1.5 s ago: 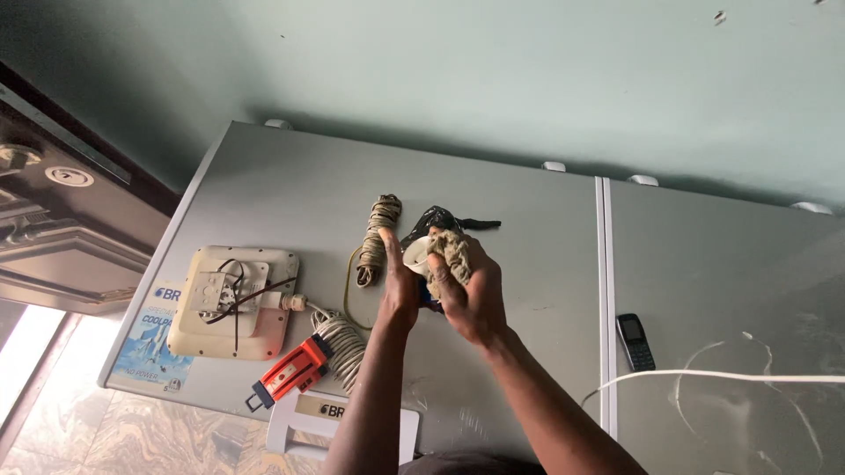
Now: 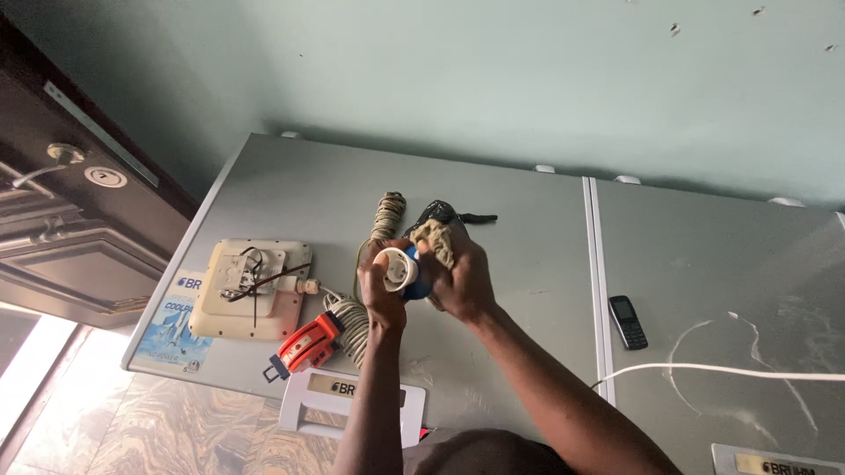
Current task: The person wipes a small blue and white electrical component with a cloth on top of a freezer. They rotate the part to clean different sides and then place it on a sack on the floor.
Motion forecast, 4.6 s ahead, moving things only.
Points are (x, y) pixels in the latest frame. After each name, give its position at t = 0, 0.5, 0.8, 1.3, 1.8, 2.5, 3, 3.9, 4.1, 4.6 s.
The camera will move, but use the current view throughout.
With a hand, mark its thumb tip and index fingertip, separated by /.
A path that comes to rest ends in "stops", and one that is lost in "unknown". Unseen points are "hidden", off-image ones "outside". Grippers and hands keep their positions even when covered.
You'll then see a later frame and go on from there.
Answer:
blue and white electrical socket: (403, 270) (384, 273) (368, 268) (361, 291) (401, 272) (444, 284) (441, 286) (435, 289) (448, 291) (442, 291)
crumpled beige cloth: (434, 243) (419, 256) (399, 313) (400, 270) (433, 254) (451, 263) (433, 285) (442, 270) (444, 254) (447, 255)
left hand: (377, 258)/(401, 246) (360, 258)/(383, 247) (335, 262)/(359, 252) (327, 279)/(357, 269) (364, 279)/(390, 256) (426, 264)/(442, 270) (417, 273)/(438, 263) (421, 263)/(440, 257) (431, 280)/(436, 275) (422, 263)/(447, 268)
right hand: (423, 254)/(424, 250) (406, 272)/(407, 236) (396, 321)/(387, 292) (378, 280)/(382, 251) (418, 259)/(417, 251) (452, 251)/(452, 235) (431, 262)/(436, 233) (445, 245)/(444, 227) (442, 238)/(447, 245) (441, 251)/(444, 244)

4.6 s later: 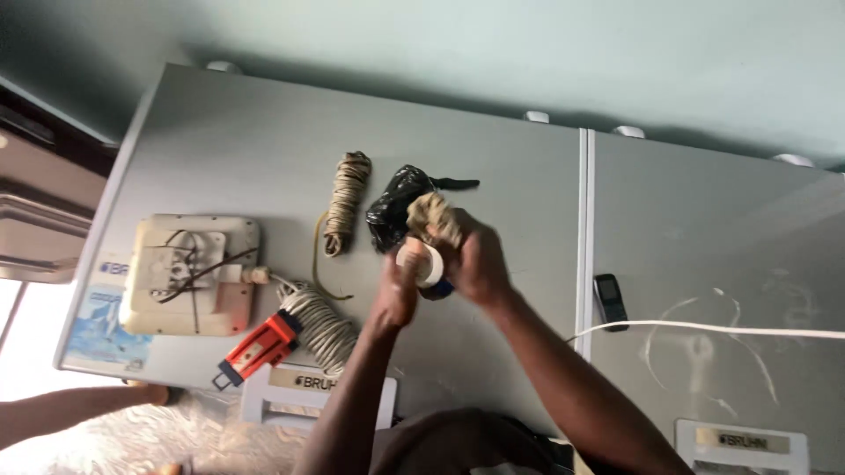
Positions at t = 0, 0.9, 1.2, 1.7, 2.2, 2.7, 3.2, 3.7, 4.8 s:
blue and white electrical socket: (428, 269) (444, 345) (549, 421) outside outside outside outside outside hidden
crumpled beige cloth: (433, 218) (496, 292) (507, 336) stops
left hand: (405, 241)/(434, 240) (428, 332)/(445, 332) (545, 408)/(525, 383) outside outside outside outside outside outside
right hand: (427, 235)/(431, 223) (495, 317)/(543, 295) (587, 455)/(609, 418) outside outside outside outside outside outside

